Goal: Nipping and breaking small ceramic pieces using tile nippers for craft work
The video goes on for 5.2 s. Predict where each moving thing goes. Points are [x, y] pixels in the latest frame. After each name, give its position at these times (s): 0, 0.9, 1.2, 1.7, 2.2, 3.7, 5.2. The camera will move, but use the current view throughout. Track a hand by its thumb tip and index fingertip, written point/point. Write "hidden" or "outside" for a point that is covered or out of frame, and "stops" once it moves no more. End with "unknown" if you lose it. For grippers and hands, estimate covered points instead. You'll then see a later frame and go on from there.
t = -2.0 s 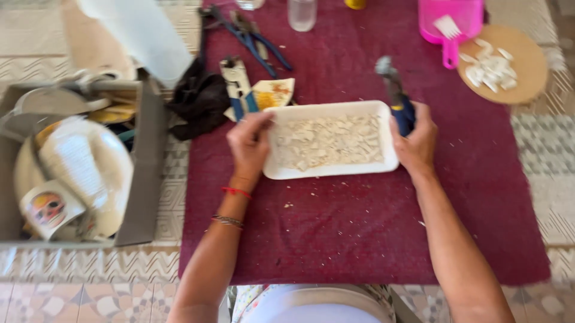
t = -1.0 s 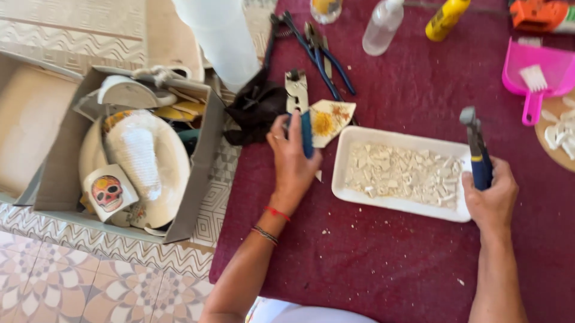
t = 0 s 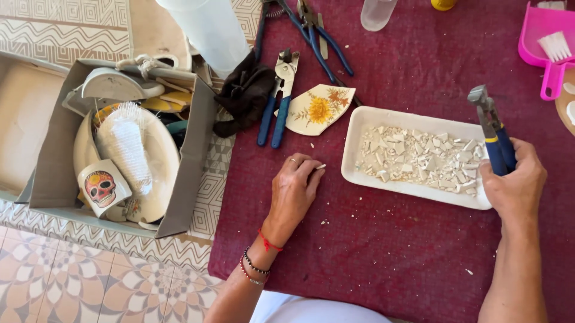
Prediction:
tile nippers with navy and yellow handles: [492, 131] [446, 139] [424, 145] [416, 145] [440, 145] stops
plate shard with yellow flower: [319, 109] [324, 105] [323, 103] [327, 125] [302, 189] [288, 180] [291, 176]
pen-shaped glass cutter: [348, 92] [348, 92] [348, 92] [348, 92] [348, 92] [282, 184] [255, 176]
left hand: [321, 168]/[321, 164] [334, 132]/[335, 120] [331, 129]/[330, 124] [323, 143]/[323, 144] [292, 216]/[295, 212] [277, 207]/[277, 202] [281, 200]/[282, 200]
right hand: [488, 162]/[504, 143] [439, 169]/[479, 133] [424, 175]/[462, 137] [425, 170]/[458, 140] [371, 118]/[367, 106] [290, 170]/[293, 171] [271, 153]/[280, 180]

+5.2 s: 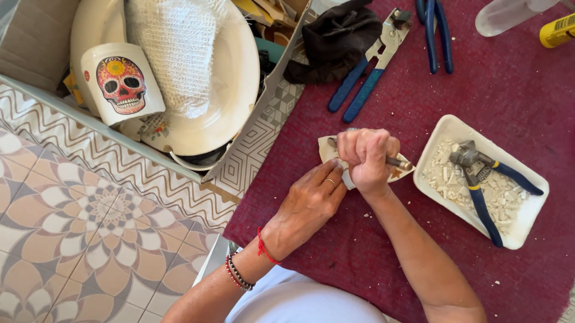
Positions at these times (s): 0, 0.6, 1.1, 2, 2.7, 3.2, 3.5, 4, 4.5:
plate shard with yellow flower: [359, 160] [359, 159] [360, 160] [359, 159] [357, 157] [361, 159] [363, 160] [367, 167] [374, 172]
pen-shaped glass cutter: [375, 155] [367, 155] [366, 158] [374, 170] [382, 181] [389, 191] [393, 194] [448, 223] [433, 62]
right hand: [388, 132]/[365, 163] [374, 131]/[359, 161] [375, 136]/[358, 163] [376, 147]/[366, 176] [381, 161]/[372, 189] [381, 175]/[377, 203] [385, 178]/[379, 207] [408, 237]/[422, 239] [414, 97]/[443, 62]

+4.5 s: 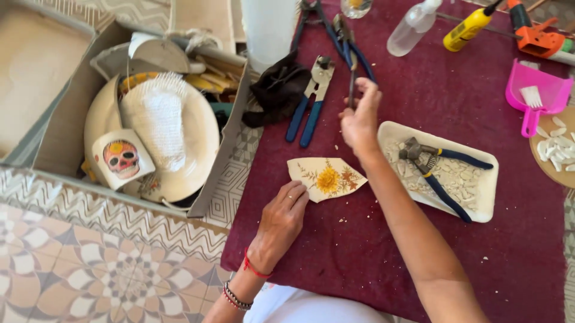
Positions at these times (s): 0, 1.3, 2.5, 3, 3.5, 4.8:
silver tile-breaking pliers with blue grips: [313, 97] [350, 97] [378, 187] [364, 201] [359, 191] [352, 200]
plate shard with yellow flower: [326, 179] [327, 178] [313, 146] [313, 145] [320, 148] [329, 160]
pen-shaped glass cutter: [352, 85] hidden [346, 108] stops
left hand: [302, 198]/[307, 194] [301, 164]/[277, 144] [282, 149]/[270, 131] [280, 150]/[271, 136] [285, 152]/[275, 140] [294, 158]/[288, 144]
right hand: [351, 114]/[360, 83] [339, 114]/[346, 109] [371, 234]/[383, 230] [393, 231]/[375, 221] [386, 221]/[378, 221] [373, 222]/[363, 199]

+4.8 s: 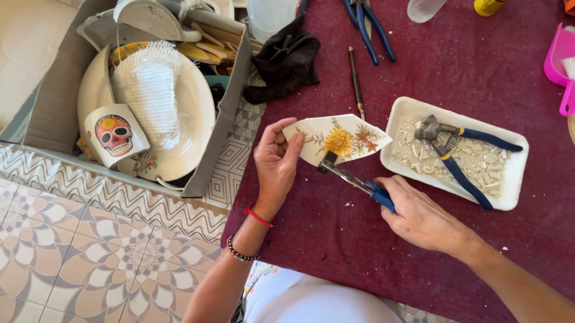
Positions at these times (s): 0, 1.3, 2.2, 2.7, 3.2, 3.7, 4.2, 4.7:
silver tile-breaking pliers with blue grips: [361, 184] [362, 181] [362, 183] [359, 188] [377, 176] [386, 173] [375, 171] [396, 151]
plate shard with yellow flower: [337, 140] [334, 136] [336, 139] [342, 141] [294, 113] [288, 133] [284, 119] [297, 146]
left hand: [298, 138]/[292, 122] [293, 137]/[288, 121] [290, 132]/[292, 125] [294, 135]/[297, 129] [314, 148]/[294, 115] [307, 140]/[300, 129] [302, 139]/[285, 123] [301, 147]/[297, 129]
right hand: [382, 208]/[373, 183] [380, 197]/[374, 182] [383, 205]/[381, 193] [386, 214]/[380, 204] [389, 202]/[392, 199] [391, 201]/[376, 202] [385, 200]/[383, 167] [390, 175]/[383, 161]

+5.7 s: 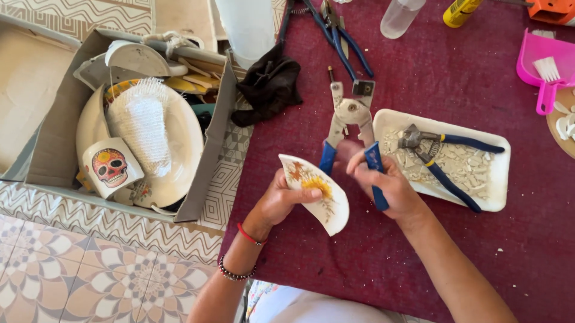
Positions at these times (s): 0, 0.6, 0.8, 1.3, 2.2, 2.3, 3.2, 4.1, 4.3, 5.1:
silver tile-breaking pliers with blue grips: [352, 137] [372, 161] [361, 187] [346, 187] [347, 185] [347, 185] [349, 177] [351, 178] [353, 175] [359, 172]
plate shard with yellow flower: [315, 191] [284, 150] [270, 145] [275, 148] [276, 149] [276, 149] [277, 152] [279, 150] [280, 148] [274, 144]
left hand: [321, 196]/[321, 184] [279, 154]/[278, 152] [267, 152]/[266, 141] [276, 158]/[279, 152] [278, 162]/[276, 157] [279, 163]/[273, 157] [287, 164]/[287, 160] [287, 165]/[287, 160] [286, 157]/[297, 176] [277, 152]/[294, 171]
right hand: [353, 167]/[343, 164] [379, 208]/[362, 180] [378, 233]/[374, 237] [362, 226]/[357, 230] [366, 223]/[359, 226] [365, 221]/[356, 217] [359, 207]/[352, 174] [355, 213]/[354, 202] [361, 208]/[359, 200] [360, 189]/[381, 213]

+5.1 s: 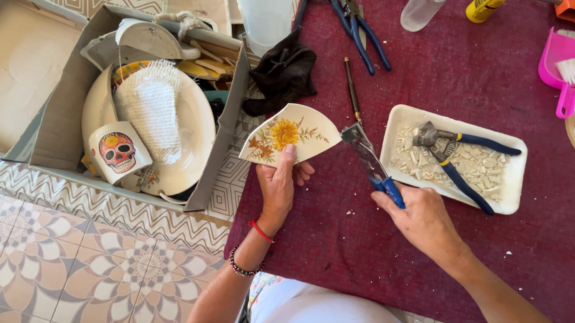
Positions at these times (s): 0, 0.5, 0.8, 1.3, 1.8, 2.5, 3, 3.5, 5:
silver tile-breaking pliers with blue grips: [375, 168] [360, 179] [359, 175] [359, 171] [356, 175] [363, 171] [376, 158] [376, 130] [362, 182]
plate shard with yellow flower: [288, 135] [277, 132] [284, 138] [282, 143] [285, 142] [288, 143] [294, 139] [330, 171] [293, 145]
left hand: [292, 144]/[307, 164] [278, 146]/[296, 159] [285, 151]/[307, 169] [285, 154]/[306, 169] [292, 154]/[309, 168] [295, 155]/[308, 171] [292, 153]/[294, 124] [322, 181]/[326, 151] [299, 156]/[306, 152]
right hand: [374, 186]/[395, 211] [370, 208]/[363, 171] [372, 199]/[367, 168] [371, 201]/[364, 167] [372, 203]/[369, 169] [377, 199]/[376, 169] [373, 191]/[359, 194] [370, 162]/[360, 145] [380, 224]/[369, 217]

